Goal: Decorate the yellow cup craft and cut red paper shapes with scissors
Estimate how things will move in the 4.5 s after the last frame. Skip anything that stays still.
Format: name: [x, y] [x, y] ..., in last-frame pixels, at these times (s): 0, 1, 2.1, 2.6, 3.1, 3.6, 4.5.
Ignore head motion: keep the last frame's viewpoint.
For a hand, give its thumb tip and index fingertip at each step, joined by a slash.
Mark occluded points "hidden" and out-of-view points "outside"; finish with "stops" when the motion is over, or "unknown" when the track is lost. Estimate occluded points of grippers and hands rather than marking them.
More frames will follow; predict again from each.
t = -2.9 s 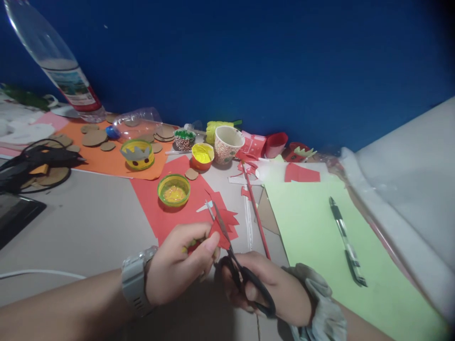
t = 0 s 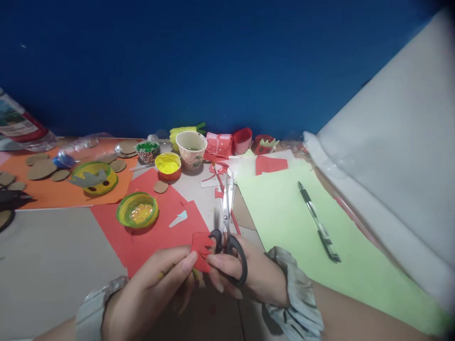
black-handled scissors: [227, 225] [229, 223] [226, 228] [222, 236] [230, 226] [229, 228] [203, 270]
small red zigzag paper cutout: [202, 250] [199, 247] [199, 246] [203, 278] [208, 256] [208, 257] [192, 231]
left hand: [201, 250]/[194, 292] [196, 246]/[191, 286] [194, 249]/[189, 278] [203, 269]/[196, 303] [201, 270]/[187, 301] [196, 265]/[182, 293] [180, 250]/[175, 276]
right hand: [208, 256]/[211, 269] [211, 241]/[210, 253] [205, 250]/[208, 253] [197, 286]/[206, 266] [205, 247]/[211, 245] [219, 245]/[209, 263] [193, 314]/[198, 311]

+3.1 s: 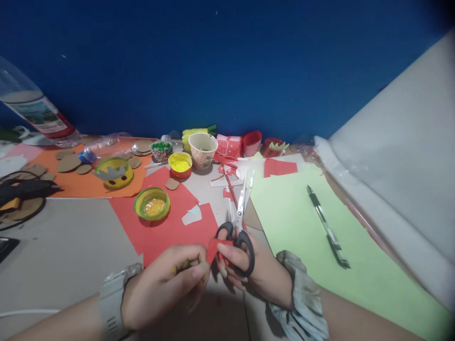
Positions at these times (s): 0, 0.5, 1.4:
black-handled scissors: [238, 224] [237, 225] [212, 264]
small red zigzag paper cutout: [217, 250] [217, 250] [203, 226]
left hand: [211, 261]/[197, 289] [207, 256]/[193, 281] [191, 242]/[186, 265]
right hand: [215, 241]/[219, 241] [228, 240]/[217, 258] [202, 302]/[206, 301]

